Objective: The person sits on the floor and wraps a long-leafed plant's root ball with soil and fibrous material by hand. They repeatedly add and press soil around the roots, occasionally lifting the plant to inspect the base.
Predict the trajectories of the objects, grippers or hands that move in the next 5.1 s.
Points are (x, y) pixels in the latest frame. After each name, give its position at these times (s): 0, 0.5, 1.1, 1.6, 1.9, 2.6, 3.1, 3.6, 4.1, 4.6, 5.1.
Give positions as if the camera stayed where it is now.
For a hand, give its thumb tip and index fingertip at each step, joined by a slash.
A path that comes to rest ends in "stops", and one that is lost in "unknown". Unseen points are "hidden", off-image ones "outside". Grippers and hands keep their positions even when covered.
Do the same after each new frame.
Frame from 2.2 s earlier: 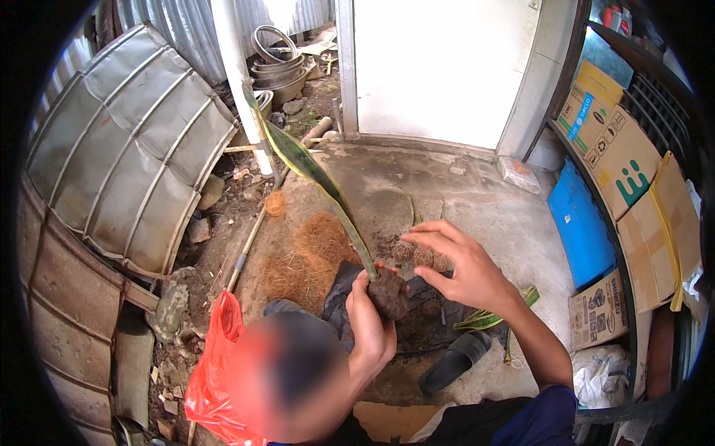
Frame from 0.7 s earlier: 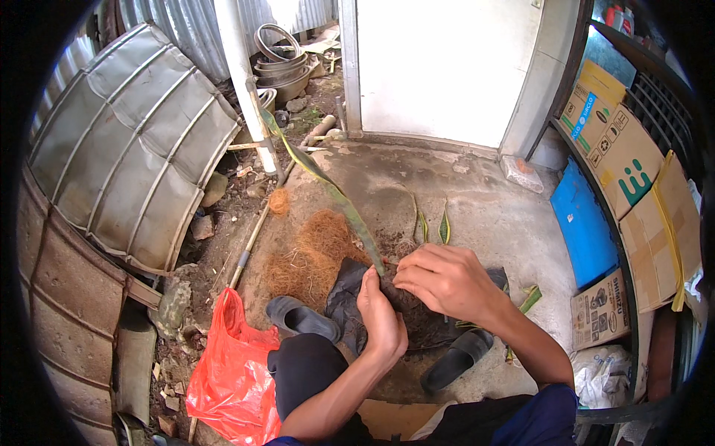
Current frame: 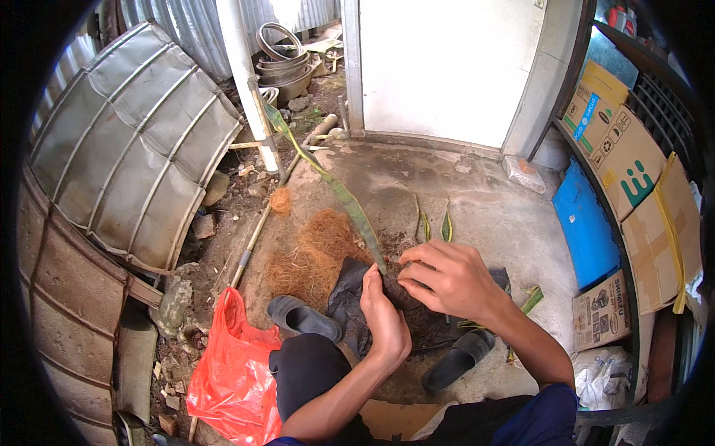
snake plant leaf with soil root ball: (352, 205) (349, 206) (352, 207) (348, 207) (350, 209) (332, 218) (334, 221) (340, 217) (341, 214) (346, 207) (370, 198)
left hand: (373, 273)/(387, 260) (373, 273)/(386, 260) (384, 270)/(382, 261) (381, 271)/(379, 261) (382, 271)/(385, 262) (367, 270)/(387, 272) (368, 267)/(388, 273) (374, 265)/(391, 272) (374, 267)/(394, 268) (371, 268)/(387, 269) (383, 268)/(400, 271)
right hand: (408, 284)/(412, 276) (417, 265)/(420, 256) (407, 282)/(407, 274) (405, 276)/(408, 269) (419, 255)/(415, 250) (422, 267)/(420, 254) (417, 284)/(418, 273) (421, 271)/(427, 265) (406, 298)/(399, 269) (396, 304)/(396, 280) (402, 304)/(404, 282)

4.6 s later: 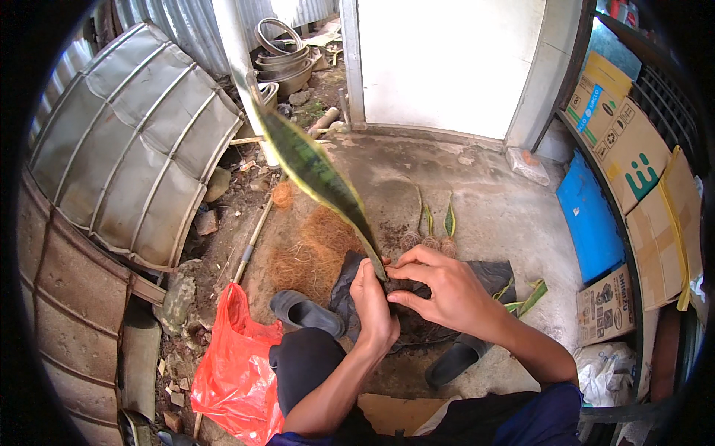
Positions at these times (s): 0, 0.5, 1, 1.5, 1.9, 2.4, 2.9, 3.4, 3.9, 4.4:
snake plant leaf with soil root ball: (344, 201) (369, 191) (399, 195) (341, 209) (347, 198) (326, 213) (332, 212) (356, 195) (430, 196) (438, 187)
left hand: (371, 262)/(387, 263) (382, 262)/(400, 265) (376, 261)/(401, 254) (370, 262)/(395, 264) (369, 263)/(396, 264) (358, 261)/(379, 260) (360, 259)/(379, 256) (375, 259)/(398, 254) (379, 260)/(392, 248) (356, 264)/(367, 245)
right hand: (395, 299)/(396, 275) (402, 298)/(404, 276) (400, 295)/(400, 260) (414, 287)/(411, 273) (413, 286)/(410, 277) (433, 247)/(431, 240) (435, 264)/(437, 255) (412, 264)/(410, 225) (389, 258)/(385, 243) (389, 255)/(391, 273)

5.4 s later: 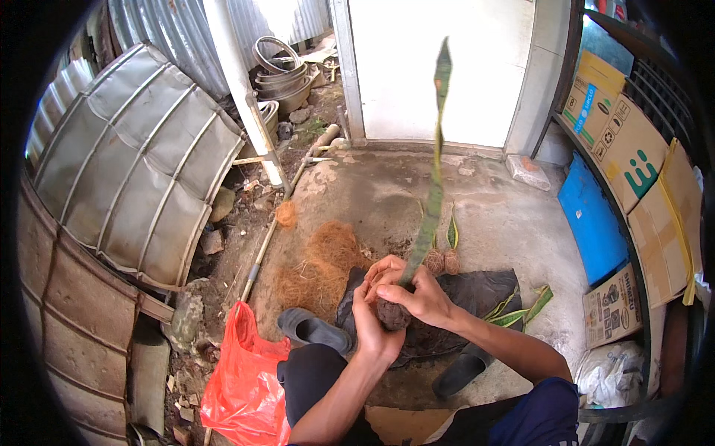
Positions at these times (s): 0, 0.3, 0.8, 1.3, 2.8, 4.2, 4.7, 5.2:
snake plant leaf with soil root ball: (431, 214) (430, 212) (450, 221) (446, 211) (433, 214) (428, 219) (408, 218) (425, 215)
right hand: (379, 294)/(375, 298) (380, 289)/(385, 312) (391, 280)/(404, 305) (391, 276)/(381, 286) (392, 282)/(379, 297) (398, 273)/(410, 305) (391, 270)/(386, 288) (406, 257)/(397, 286)

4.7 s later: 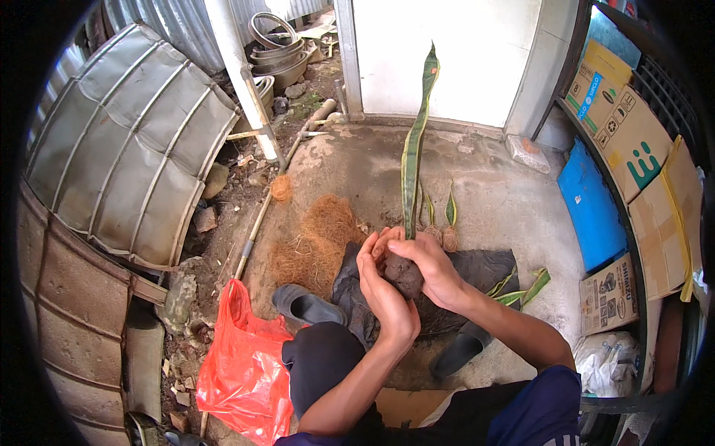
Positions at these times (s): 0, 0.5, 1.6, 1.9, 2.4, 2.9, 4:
snake plant leaf with soil root ball: (410, 187) (429, 184) (447, 167) (444, 174) (482, 165) (442, 182) (458, 176)
left hand: (361, 255)/(376, 233) (374, 257)/(384, 232) (440, 281)/(388, 226) (439, 292)/(374, 231) (490, 332)/(442, 243) (500, 361)/(455, 275) (497, 350)/(445, 338)
right hand: (392, 242)/(386, 262) (408, 228)/(399, 259) (426, 233)/(421, 261) (429, 232)/(419, 260) (459, 191)/(444, 212) (435, 219)/(431, 244) (443, 228)/(435, 254)

